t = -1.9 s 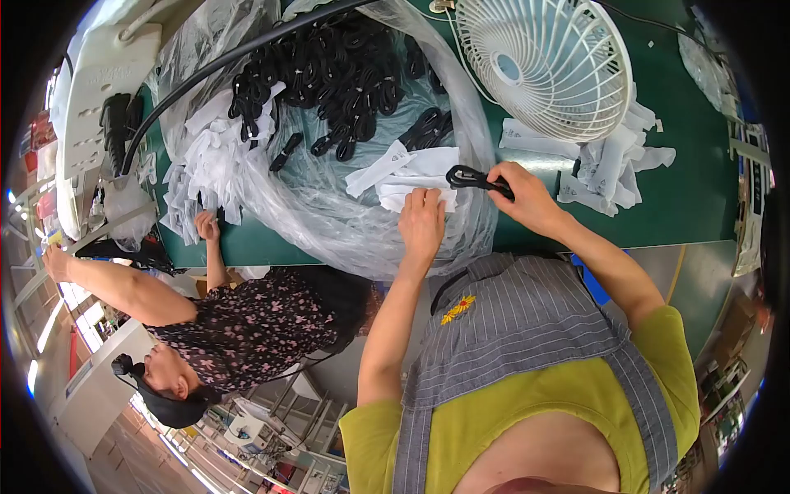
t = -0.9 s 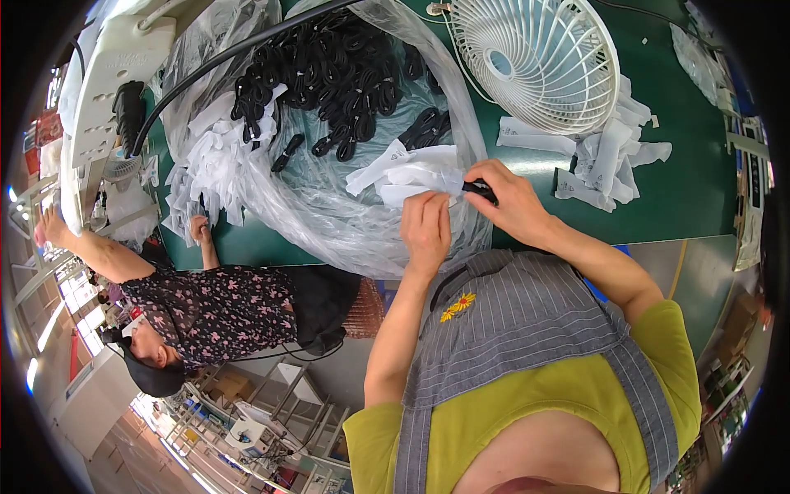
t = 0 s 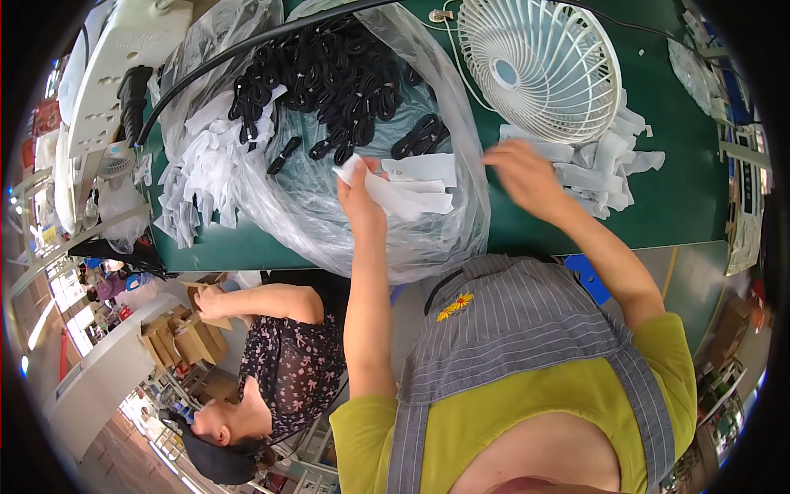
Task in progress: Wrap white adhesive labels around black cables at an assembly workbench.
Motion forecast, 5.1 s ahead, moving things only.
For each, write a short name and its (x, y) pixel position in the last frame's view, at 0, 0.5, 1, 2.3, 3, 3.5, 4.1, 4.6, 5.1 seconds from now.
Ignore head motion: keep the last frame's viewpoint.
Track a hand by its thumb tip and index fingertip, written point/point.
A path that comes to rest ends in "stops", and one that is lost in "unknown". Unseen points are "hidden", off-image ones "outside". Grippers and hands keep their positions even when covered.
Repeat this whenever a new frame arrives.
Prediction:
coiled black cable: (413, 135) (411, 140) (439, 182) hidden hidden hidden hidden hidden hidden
white plastic sleeve: (380, 189) (399, 197) (405, 195) (571, 169) stops
coiled black cable: (431, 138) (431, 138) (431, 138) (431, 138) (425, 137) (465, 157) (474, 180) (467, 163) hidden
white plastic sleeve: (421, 169) (421, 169) (421, 169) (398, 160) (391, 166) (389, 169) (398, 163) (452, 167) (561, 151)
left hand: (372, 165)/(367, 158) (401, 213)/(393, 198) (424, 203)/(421, 195) (435, 164)/(429, 148) (433, 165)/(431, 160) (426, 163)/(425, 159) (448, 176)/(450, 167) (450, 179)/(449, 171) (355, 149)/(339, 123)
right hand: (507, 165)/(491, 155) (430, 129)/(416, 119) (454, 184)/(460, 168) (586, 161)/(583, 156) (452, 136)/(443, 122) (478, 166)/(484, 152) (473, 187)/(472, 169) (470, 195)/(468, 154) (591, 156)/(593, 151)

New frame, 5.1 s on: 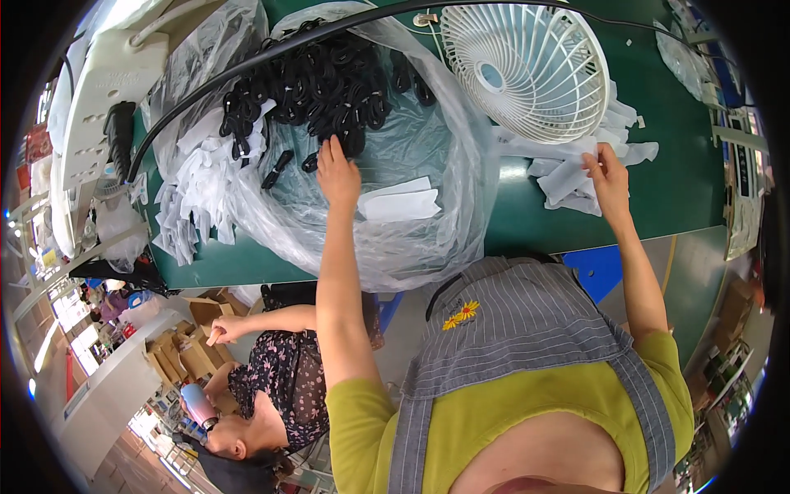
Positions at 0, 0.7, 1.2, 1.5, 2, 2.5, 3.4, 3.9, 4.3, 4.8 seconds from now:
white plastic sleeve: (555, 151) (531, 149) (531, 149) (531, 149) (531, 149) (531, 149) (531, 149) (531, 149) hidden hidden
coiled black cable: (317, 159) (443, 167) (470, 163) (462, 169) (461, 183) (465, 186) (460, 194) (460, 191) hidden hidden
white plastic sleeve: (402, 206) (409, 201) (369, 175) (398, 203) (393, 200) (393, 201) (396, 194) (448, 195) (473, 194) (545, 149)
left hand: (351, 159)/(333, 133) (406, 180)/(402, 163) (350, 165)/(348, 171) (372, 202)/(371, 204) (427, 206)/(429, 194) (436, 196)/(433, 190) (425, 200)/(424, 193) (439, 193)/(438, 184) (444, 183)/(445, 173) (352, 165)/(337, 154)
right hand: (585, 154)/(588, 149) (455, 176)/(454, 176) (478, 173)/(478, 170) (473, 179)/(471, 173) (474, 192)/(473, 184) (477, 196)/(477, 186) (471, 197)/(467, 184) (459, 212)/(449, 171) (485, 194)/(483, 179) (569, 163)/(562, 151)

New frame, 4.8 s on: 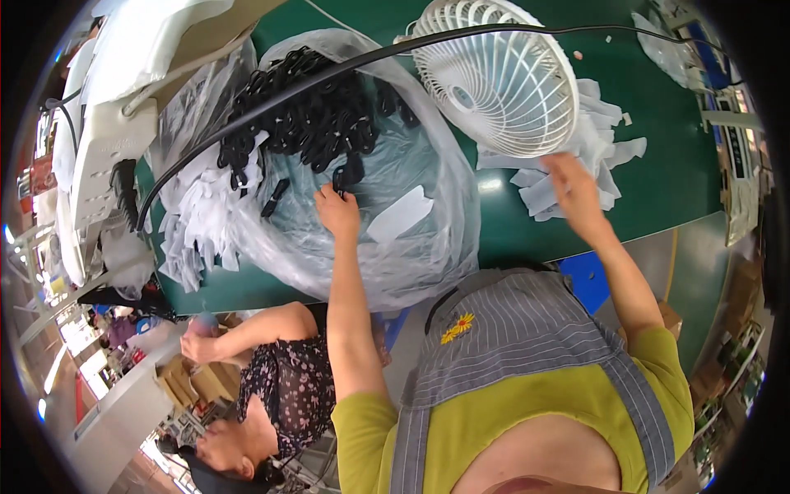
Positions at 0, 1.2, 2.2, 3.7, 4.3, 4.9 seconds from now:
coiled black cable: (342, 180) (478, 195) (427, 197) hidden hidden hidden
white plastic sleeve: (400, 215) (388, 209) (413, 189) hidden hidden hidden
bunch of white plastic sleeves: hidden hidden hidden (319, 160) (384, 214) (384, 214)
coiled black cable: hidden hidden hidden (387, 146) (420, 168) (474, 193)
white plastic sleeve: hidden hidden hidden hidden (417, 226) (426, 209)
left hand: (343, 193)/(327, 183) (410, 212)/(402, 197) (437, 210)/(434, 204) (312, 180)/(315, 172) (380, 253)/(370, 246) (431, 217)/(426, 214)
right hand: (550, 172)/(542, 161) (490, 204)/(490, 193) (457, 228)/(454, 181) (393, 157)/(382, 134) (442, 169)/(433, 156) (479, 203)/(478, 184)

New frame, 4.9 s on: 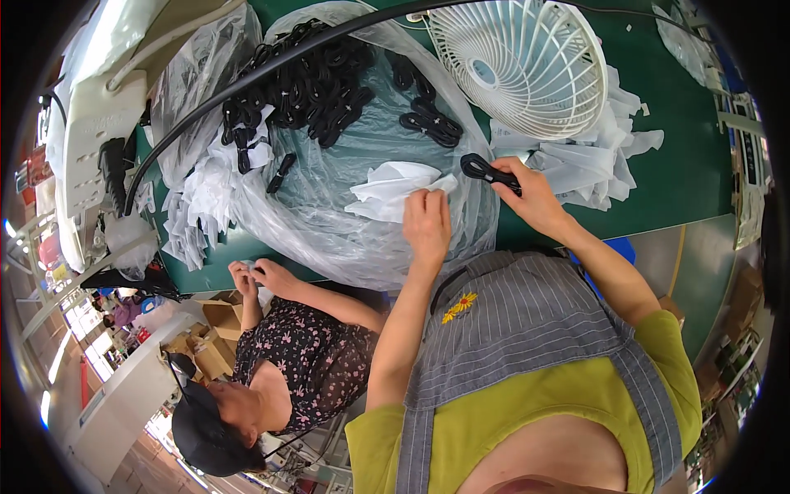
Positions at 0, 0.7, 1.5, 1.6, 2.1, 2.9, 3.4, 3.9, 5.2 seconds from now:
coiled black cable: (490, 173) (496, 184) (483, 198) (484, 199) hidden hidden hidden hidden hidden
white plastic sleeve: (439, 186) (431, 192) (446, 192) (444, 189) (482, 194) hidden hidden hidden hidden
coiled black cable: hidden hidden (373, 163) (373, 163) (373, 163) (464, 191) (463, 197) (485, 198) hidden
white plastic sleeve: hidden hidden hidden hidden (400, 195) (400, 195) (398, 200) (465, 206) (515, 138)
left hand: (444, 195)/(440, 192) (457, 190)/(456, 183) (456, 199)/(456, 192) (461, 201)/(462, 194) (501, 211)/(505, 203) (457, 201)/(460, 181) (428, 198)/(428, 193) (463, 199)/(463, 193) (391, 150)/(386, 137)
right hand: (495, 183)/(495, 164) (504, 192)/(502, 173) (487, 203)/(483, 190) (485, 201)/(484, 184) (502, 211)/(498, 186) (478, 188)/(473, 170) (476, 202)/(473, 187) (482, 218)/(479, 174) (539, 166)/(529, 156)

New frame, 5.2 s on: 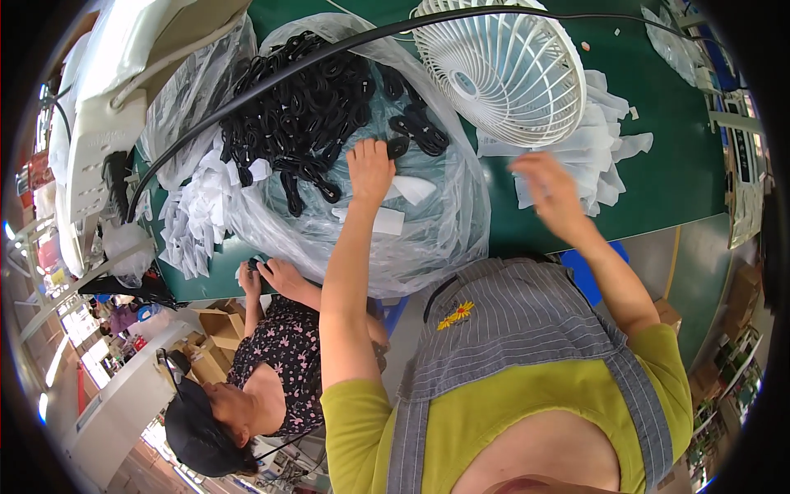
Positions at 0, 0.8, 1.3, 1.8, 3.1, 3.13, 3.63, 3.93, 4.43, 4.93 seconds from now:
coiled black cable: (393, 148) (434, 180) (473, 171) (475, 172) hidden hidden hidden hidden hidden hidden
white plastic sleeve: (413, 189) (391, 190) (409, 182) (405, 196) (456, 187) (465, 188) (503, 146) hidden hidden hidden
coiled black cable: (417, 136) (417, 136) (417, 136) (417, 136) (417, 136) (417, 136) (417, 136) (413, 132) (447, 171) (449, 181)
white plastic sleeve: (380, 220) (380, 220) (380, 220) (380, 220) (380, 220) (380, 220) (384, 205) (400, 197) (392, 200) (392, 203)
left hand: (384, 158)/(379, 146) (418, 181)/(413, 189) (433, 189)/(431, 180) (439, 183)/(435, 177) (465, 199)/(464, 188) (464, 199)/(463, 187) (390, 206)/(387, 194) (420, 202)/(416, 189) (424, 189)/(420, 186) (424, 190)/(422, 187)
right hand: (527, 173)/(517, 162) (446, 181)/(437, 169) (486, 177)/(477, 162) (490, 175)/(484, 161) (485, 196)/(477, 168) (490, 194)/(481, 169) (498, 184)/(486, 174) (425, 135)/(432, 119) (461, 176)/(460, 156) (469, 183)/(460, 170)

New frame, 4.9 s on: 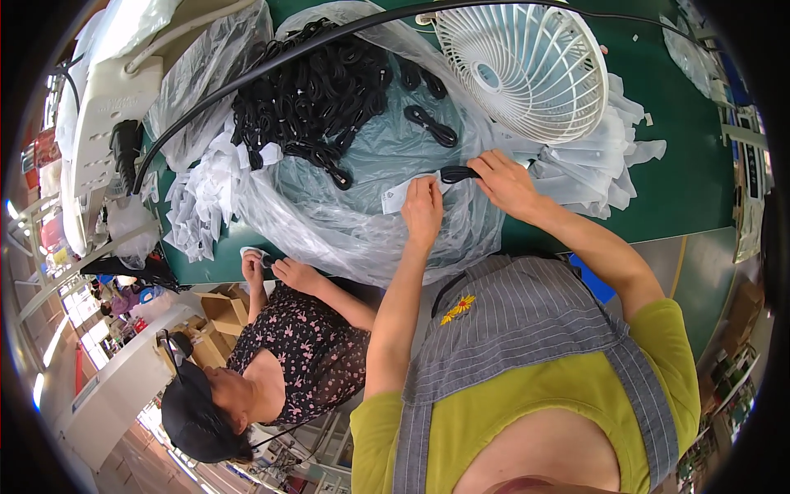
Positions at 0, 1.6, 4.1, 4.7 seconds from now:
coiled black cable: (462, 174) (529, 223) (524, 187) (512, 187)
white plastic sleeve: (402, 194) (511, 199) (550, 259) (546, 232)
left hand: (434, 183)/(432, 179) (496, 202)/(497, 200) (521, 174)/(523, 165) (513, 174)/(509, 154)
right hand: (481, 177)/(473, 164) (537, 226)/(532, 225) (535, 213)/(542, 210) (540, 210)/(537, 198)

